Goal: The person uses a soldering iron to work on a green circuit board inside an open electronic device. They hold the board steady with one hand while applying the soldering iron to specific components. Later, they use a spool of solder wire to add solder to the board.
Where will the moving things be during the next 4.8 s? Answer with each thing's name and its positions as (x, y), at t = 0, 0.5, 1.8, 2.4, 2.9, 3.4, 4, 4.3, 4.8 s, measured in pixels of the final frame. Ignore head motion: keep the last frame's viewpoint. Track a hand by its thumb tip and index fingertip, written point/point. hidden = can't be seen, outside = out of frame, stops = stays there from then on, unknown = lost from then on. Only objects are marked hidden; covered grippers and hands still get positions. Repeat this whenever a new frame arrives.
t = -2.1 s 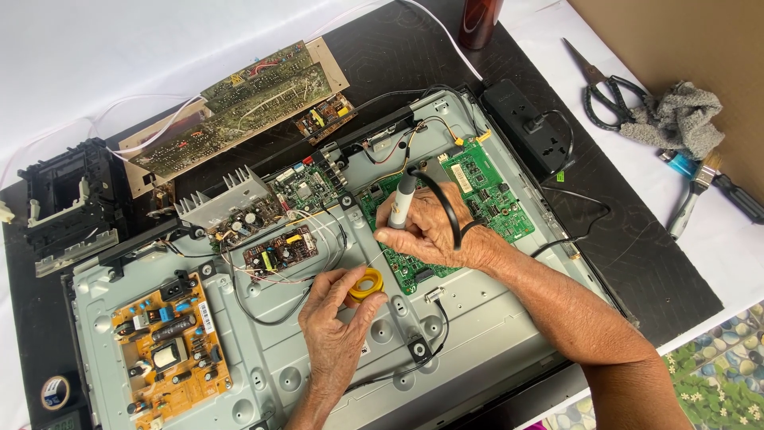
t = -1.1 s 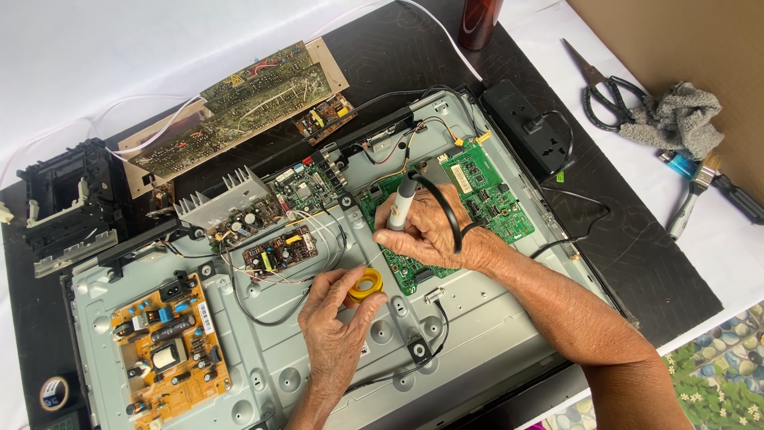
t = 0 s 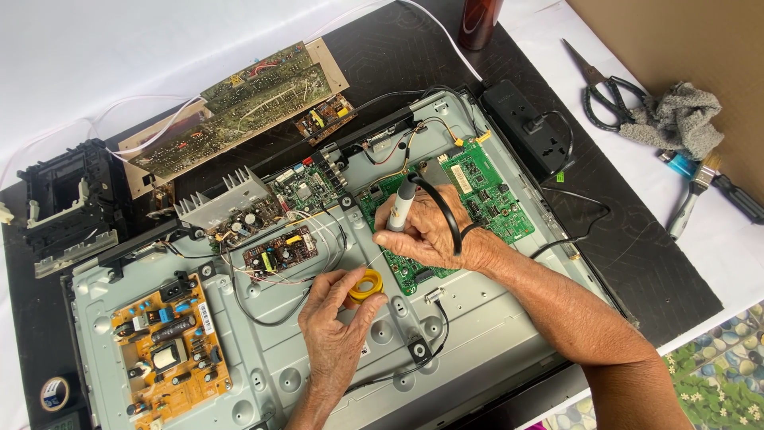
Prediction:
gray soldering iron: (401, 208) (401, 208) (397, 210) (393, 215) (387, 218) (386, 217) (374, 218) (390, 217) (444, 174)
yellow spool of solder wire: (364, 285) (364, 285) (368, 287) (369, 289) (367, 289) (369, 293) (366, 296) (365, 297) (380, 298)
left hand: (384, 295)/(367, 270) (383, 295)/(366, 269) (387, 299)/(370, 271) (384, 300)/(371, 274) (384, 301)/(365, 274) (383, 308)/(369, 282) (371, 321)/(360, 283) (369, 321)/(361, 287) (389, 316)/(379, 291)
right hand: (381, 239)/(380, 227) (381, 240)/(380, 228) (380, 241)/(379, 226) (378, 243)/(382, 228) (378, 243)/(383, 225) (379, 243)/(384, 216) (377, 246)/(373, 210) (379, 251)/(381, 222) (408, 216)/(403, 211)

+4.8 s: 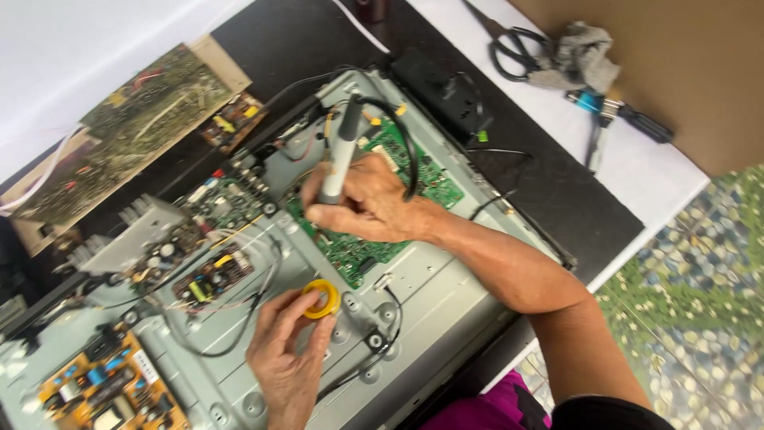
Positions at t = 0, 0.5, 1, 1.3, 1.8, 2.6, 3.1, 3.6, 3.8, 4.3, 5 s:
gray soldering iron: (340, 161) (315, 196) (311, 204) (314, 201) (312, 204) (311, 208) (319, 195) (313, 197) (314, 196) (310, 201) (314, 197)
yellow spool of solder wire: (319, 300) (327, 295) (325, 292) (325, 295) (329, 297) (329, 295) (327, 292) (326, 285) stops
left hand: (331, 316)/(315, 293) (342, 307)/(328, 287) (338, 300)/(327, 286) (339, 305)/(327, 288) (344, 308)/(331, 291) (346, 305)/(331, 288) (342, 301)/(325, 284) (341, 294)/(323, 277) stops
right hand: (310, 214)/(311, 209) (300, 238)/(307, 224) (300, 241)/(310, 229) (299, 238)/(309, 225) (299, 239)/(309, 226) (298, 243)/(309, 229) (302, 231)/(309, 220) stops

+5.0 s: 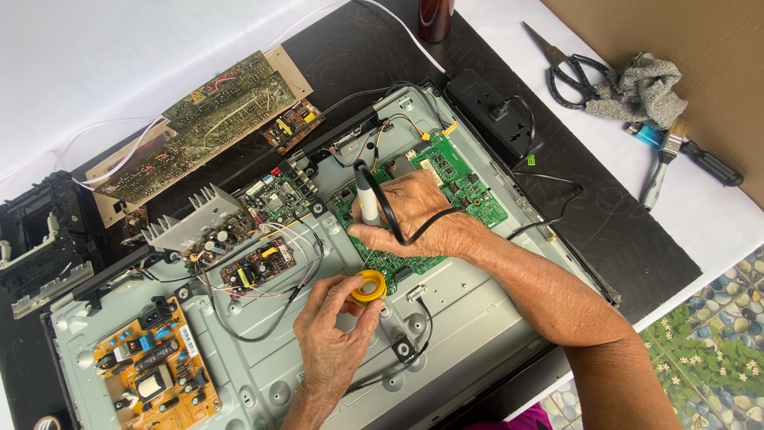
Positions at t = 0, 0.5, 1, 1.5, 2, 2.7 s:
gray soldering iron: (368, 202) (366, 203) (368, 203) (375, 193) (376, 198) (392, 196)
yellow spool of solder wire: (368, 287) (368, 287) (367, 287) (353, 291) (343, 289) (347, 288)
left hand: (380, 299)/(365, 278) (380, 299)/(364, 278) (379, 299)/(362, 278) (363, 302)/(349, 285) (354, 302)/(339, 282) (357, 300)/(344, 280)

